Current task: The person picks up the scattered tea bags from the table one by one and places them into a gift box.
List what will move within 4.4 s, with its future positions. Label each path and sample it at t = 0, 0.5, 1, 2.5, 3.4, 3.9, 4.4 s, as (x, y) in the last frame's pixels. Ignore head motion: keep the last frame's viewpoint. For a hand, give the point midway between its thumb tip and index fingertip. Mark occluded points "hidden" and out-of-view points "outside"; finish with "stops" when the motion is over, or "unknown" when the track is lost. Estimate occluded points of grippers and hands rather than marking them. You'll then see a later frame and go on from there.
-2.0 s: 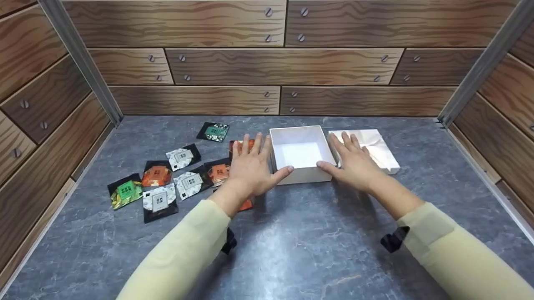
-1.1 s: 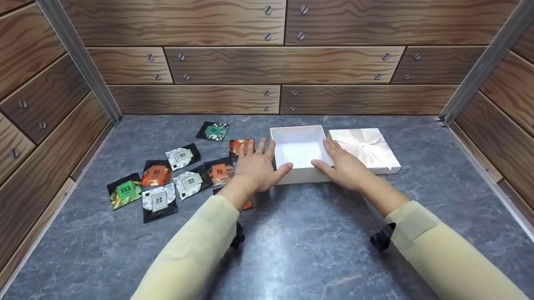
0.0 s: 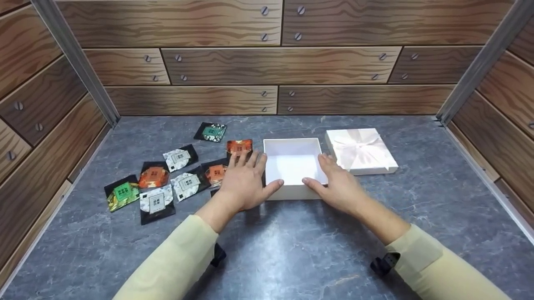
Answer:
open white gift box: (294, 168) (292, 175) (293, 180) stops
left hand: (281, 171) (280, 177) (280, 183) (255, 161) (138, 172) (127, 187) (132, 191)
right hand: (320, 171) (320, 178) stops

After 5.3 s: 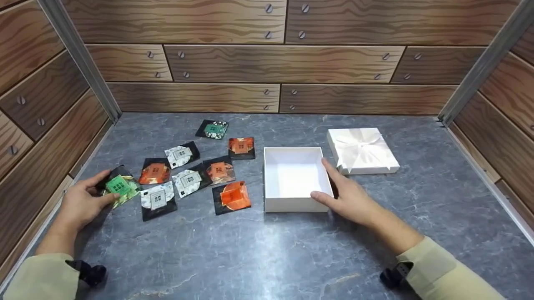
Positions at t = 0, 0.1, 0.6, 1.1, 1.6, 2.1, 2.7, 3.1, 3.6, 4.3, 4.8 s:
green and yellow tea bag: (119, 187) (119, 184) (117, 160) (199, 136) (276, 135) (296, 156) (305, 165) (306, 169) (307, 171) stops
left hand: (128, 185) (125, 184) (124, 165) (204, 138) (277, 138) (300, 157) (307, 166) (308, 169) (307, 172) (303, 178) (305, 177)

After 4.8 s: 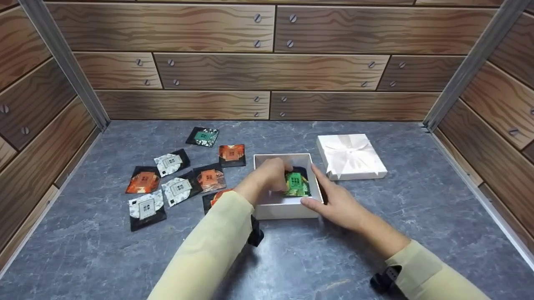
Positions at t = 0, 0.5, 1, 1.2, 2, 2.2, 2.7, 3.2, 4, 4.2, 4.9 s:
left hand: (295, 183) (293, 180) (255, 153) (224, 153) (149, 187) (148, 198) (150, 207) stops

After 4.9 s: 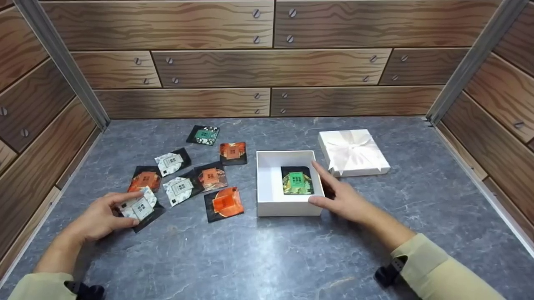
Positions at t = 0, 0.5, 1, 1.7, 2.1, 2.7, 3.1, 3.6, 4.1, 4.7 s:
white and black tea bag: (141, 208) (145, 203) (176, 171) (275, 149) (288, 164) (295, 172) (299, 175) (298, 176) stops
left hand: (154, 210) (150, 201) (179, 172) (273, 153) (289, 166) (297, 173) (300, 176) (300, 180) (297, 184) (297, 178)

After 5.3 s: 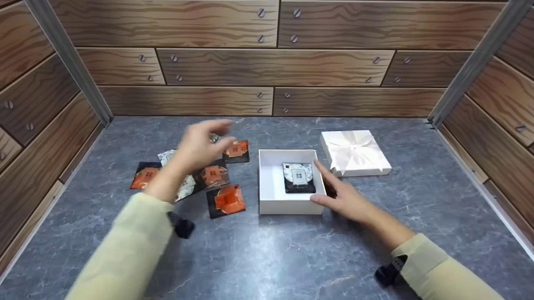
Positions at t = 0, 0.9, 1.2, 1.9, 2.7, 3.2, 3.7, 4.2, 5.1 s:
orange and black tea bag: (147, 175) (147, 175) (148, 175) (149, 175) (149, 174) (146, 175) (147, 179) (137, 171) (230, 124)
left hand: (244, 136) (158, 162) (159, 170) (156, 174) (158, 174) (157, 175) (156, 178) (145, 170) (232, 135)

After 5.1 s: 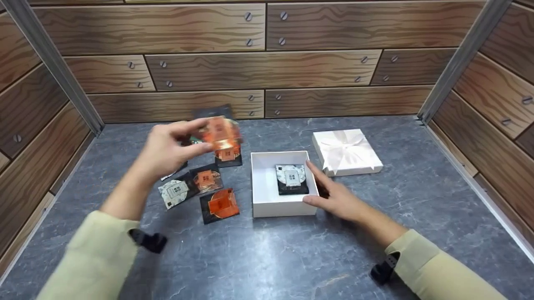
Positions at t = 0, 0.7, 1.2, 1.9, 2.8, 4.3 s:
orange and black tea bag: (219, 129) (287, 158) (290, 167) (293, 172) (293, 177) (292, 177)
left hand: (222, 139) (291, 165) (295, 172) (299, 176) (299, 183) (249, 139)

